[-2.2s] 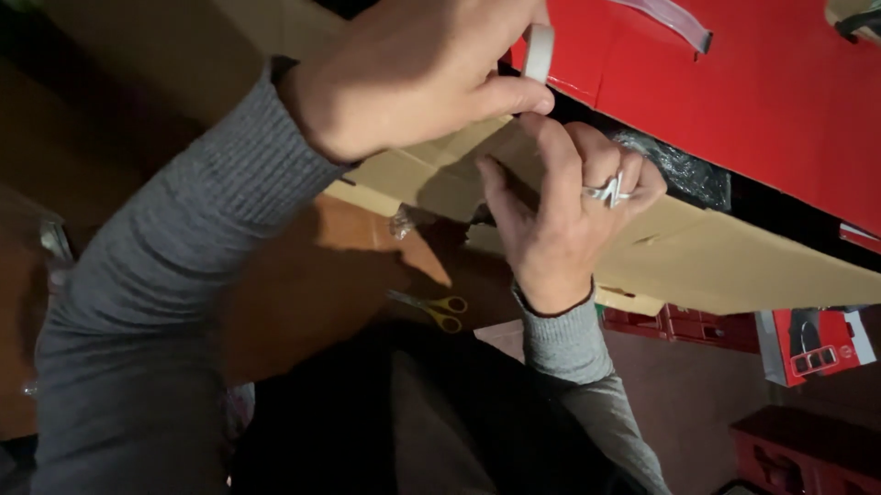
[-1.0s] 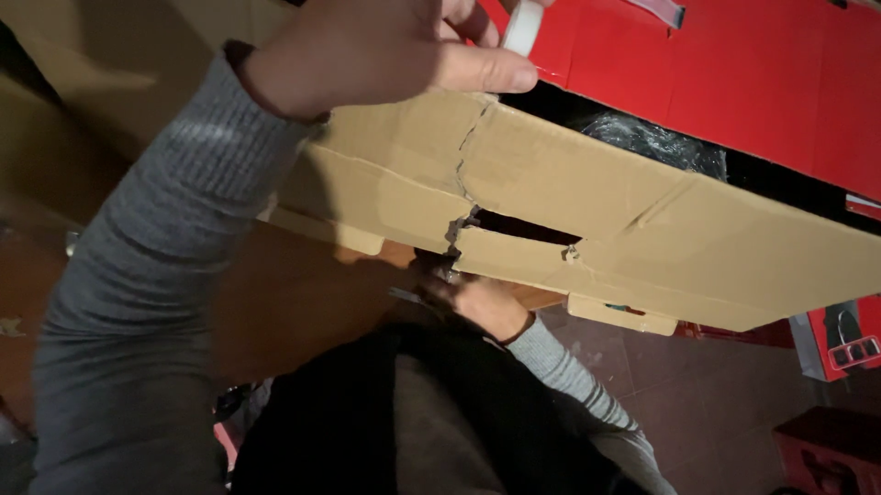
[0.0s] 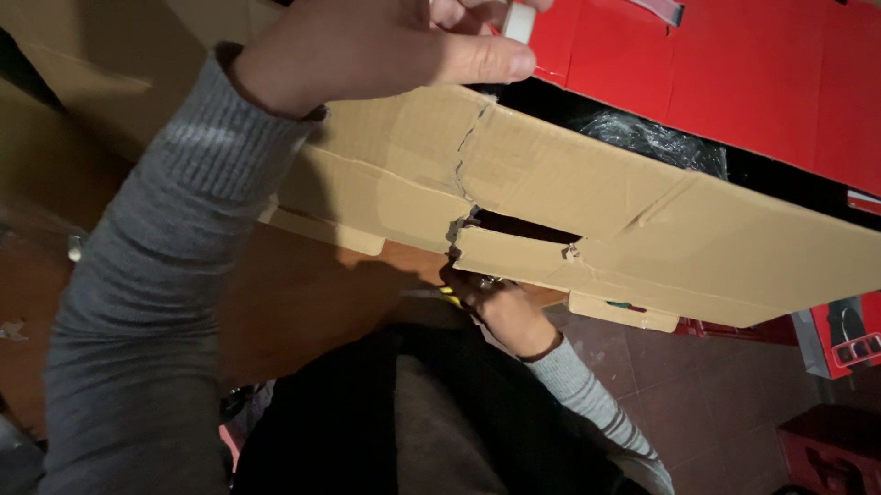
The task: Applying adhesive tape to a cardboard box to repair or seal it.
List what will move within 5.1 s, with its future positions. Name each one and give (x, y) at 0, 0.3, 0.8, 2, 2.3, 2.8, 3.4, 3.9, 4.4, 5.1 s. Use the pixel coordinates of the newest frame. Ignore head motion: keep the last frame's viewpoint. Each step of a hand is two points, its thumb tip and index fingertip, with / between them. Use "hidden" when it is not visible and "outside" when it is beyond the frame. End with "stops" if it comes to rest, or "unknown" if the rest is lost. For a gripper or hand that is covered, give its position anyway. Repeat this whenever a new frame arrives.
small roll of clear tape: (519, 22) (519, 21) (534, 33) (533, 20) (528, 9) outside (540, 16) hidden hidden (340, 301)
small yellow-handled scissors: (440, 294) (439, 294) (573, 305) (588, 142) (462, 300) (386, 297) stops
large red cardboard box with torn brown flap: (523, 151) (523, 151) (523, 151) (523, 151) (523, 151) (523, 151) (530, 168) (501, 169) (505, 153) (470, 200)
left hand: (529, 61)/(508, 53) (525, 65)/(501, 55) (526, 86)/(547, 28) (528, 64)/(502, 27) (513, 26)/(523, 19) (503, 27)/(488, 26) (519, 54)/(503, 58) (518, 54)/(508, 81) unknown
right hand: (471, 309)/(456, 287) (476, 309)/(458, 292) (573, 340)/(596, 279) (613, 190)/(598, 135) (502, 329)/(500, 303) (451, 291)/(420, 268) (518, 135)/(526, 123) (474, 161)/(497, 130) (452, 181)/(503, 94) (450, 320)/(459, 306)

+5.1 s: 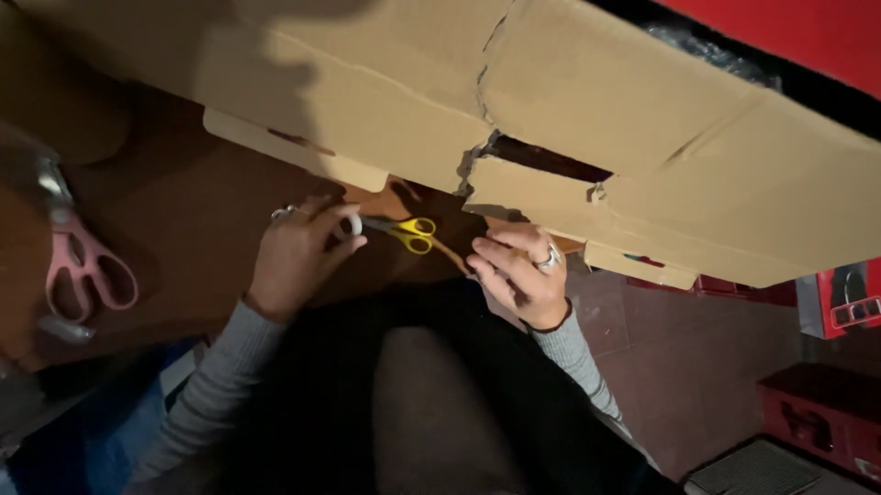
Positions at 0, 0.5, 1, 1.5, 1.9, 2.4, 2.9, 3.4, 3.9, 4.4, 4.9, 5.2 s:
small roll of clear tape: (350, 226) (394, 241) (444, 258) (449, 261) (456, 254) (453, 251) (455, 240) (481, 222) (477, 229) (441, 208) hidden hidden
left hand: (364, 240)/(356, 206) (429, 264)/(428, 225) (432, 296)/(428, 238) (433, 277)/(436, 245) (436, 276)/(440, 256) (429, 268)/(435, 254) (431, 257)/(424, 253) (396, 230)/(384, 220) (379, 236)/(365, 227) (431, 230)/(412, 219) (429, 222)/(413, 212) (424, 230)/(410, 223)
right hand: (469, 257)/(482, 243) (438, 278)/(431, 240) (455, 282)/(458, 265) (454, 289)/(459, 270) (452, 284)/(464, 268) (448, 279)/(456, 263) (449, 257)/(455, 250) (476, 232)/(480, 241) (473, 244)/(480, 237) (439, 235)/(451, 214) (435, 252)/(434, 242) (439, 250)/(439, 237)

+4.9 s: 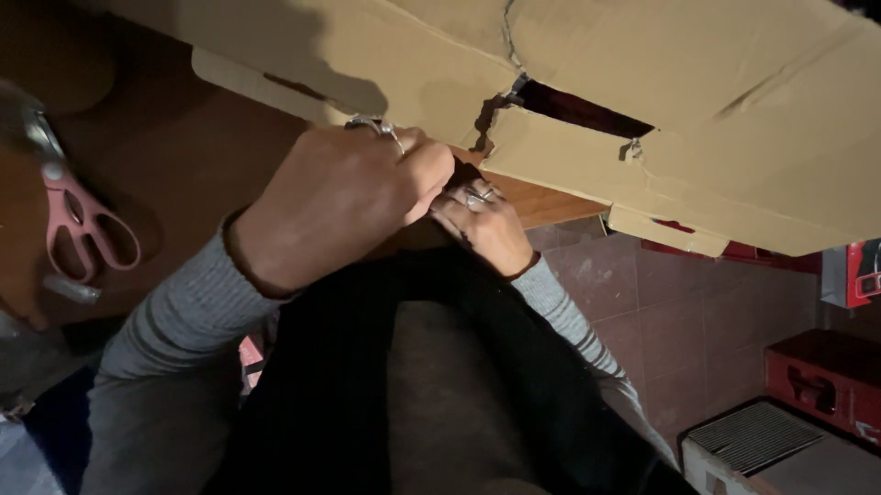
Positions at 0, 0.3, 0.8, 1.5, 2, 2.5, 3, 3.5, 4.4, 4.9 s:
small yellow-handled scissors: (414, 194) (419, 197) (425, 201) (417, 179) (412, 165) (420, 211) stops
left hand: (432, 184)/(414, 173) (427, 194)/(411, 186) (377, 177)/(369, 159) (361, 187)/(353, 175) (364, 188)/(346, 166) (399, 223)/(386, 197) (449, 241)/(437, 227) (437, 213)/(436, 151) (424, 145)/(438, 140) (430, 161)/(439, 150)
right hand: (438, 216)/(436, 205) (442, 214)/(442, 199) (468, 222)/(461, 202) (463, 209)/(454, 191) (473, 193)/(460, 173) (485, 254)/(470, 227) (467, 241)/(512, 151) (536, 219)/(588, 193) (490, 172)/(516, 145) (470, 167)/(514, 148)

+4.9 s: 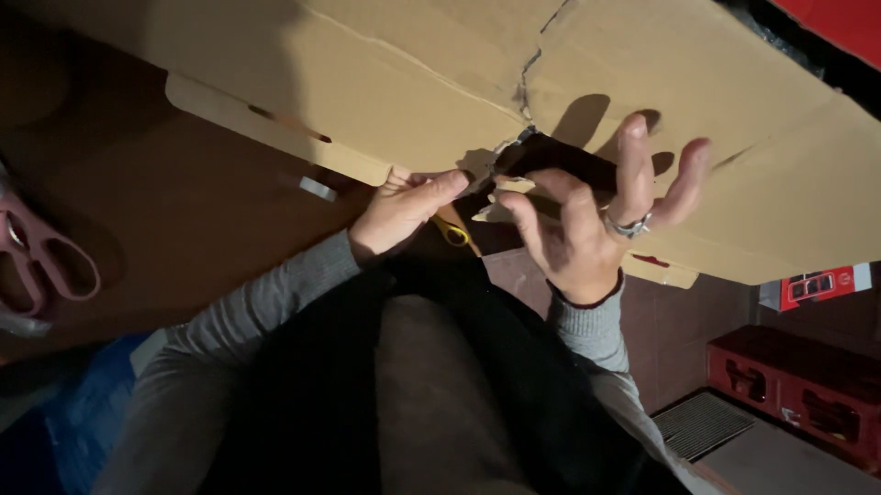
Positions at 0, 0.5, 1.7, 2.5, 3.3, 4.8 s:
large red cardboard box with torn brown flap: (573, 73) (574, 74) (574, 80) (575, 82) (580, 81) (599, 78)
left hand: (453, 181)/(462, 171) (457, 184)/(461, 174) (484, 202)/(484, 181) (486, 201)/(490, 175) (487, 204)/(488, 188) (497, 197)/(493, 188)
right hand: (507, 190)/(548, 173) (503, 165)/(543, 170) (542, 272)/(615, 272) (492, 191)/(552, 165) (505, 227)/(590, 197) (611, 456)/(620, 405)

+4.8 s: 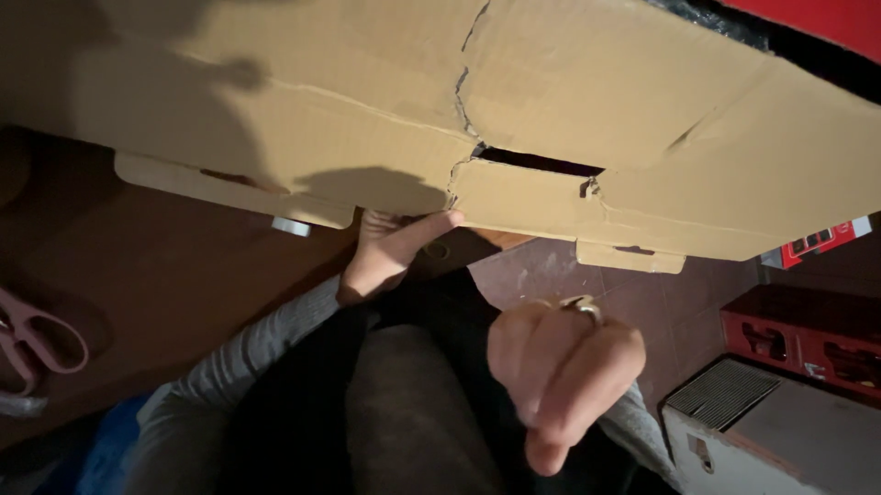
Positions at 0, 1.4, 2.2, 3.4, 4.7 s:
large red cardboard box with torn brown flap: (523, 94) (496, 85) (501, 85) (501, 80) (509, 98)
right hand: (553, 477)/(556, 425) (469, 172)/(463, 152) (441, 180)/(467, 162) (456, 147)/(454, 134) (471, 208)/(448, 169)

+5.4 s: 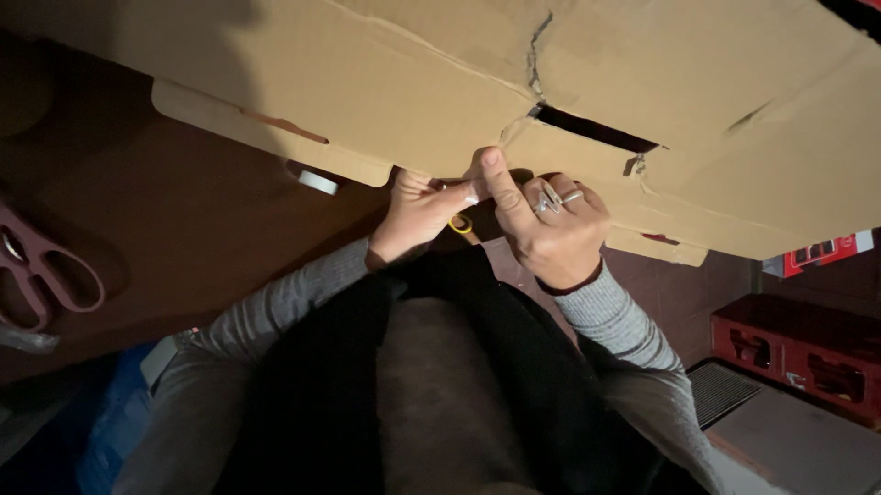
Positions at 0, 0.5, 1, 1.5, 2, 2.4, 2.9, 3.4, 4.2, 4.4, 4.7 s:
small roll of clear tape: (318, 182) (318, 182) (318, 182) (318, 182) (318, 182) (318, 182) (318, 182) (318, 182) (318, 182) (318, 182) (286, 163)
large red cardboard box with torn brown flap: (580, 58) (591, 57) (597, 57) (593, 66) (558, 72) (543, 74) (521, 71) (522, 70) (516, 66) (508, 38) (508, 38)
left hand: (484, 184)/(483, 156) (457, 200)/(461, 190) (461, 180)/(477, 178) (473, 175)/(479, 150) (452, 198)/(463, 180) (452, 197)/(461, 185) (460, 183)/(460, 169) (461, 181)/(462, 159) (461, 180)/(460, 152) (423, 223)/(420, 191) (318, 185)/(277, 145)
right hand: (509, 191)/(492, 145) (511, 194)/(493, 150) (491, 217)/(482, 166) (514, 205)/(502, 144) (491, 224)/(460, 182) (502, 210)/(489, 148) (483, 136)/(526, 120) (492, 121)/(515, 124) (488, 134)/(528, 104) (496, 200)/(529, 166) (527, 360)/(536, 354)

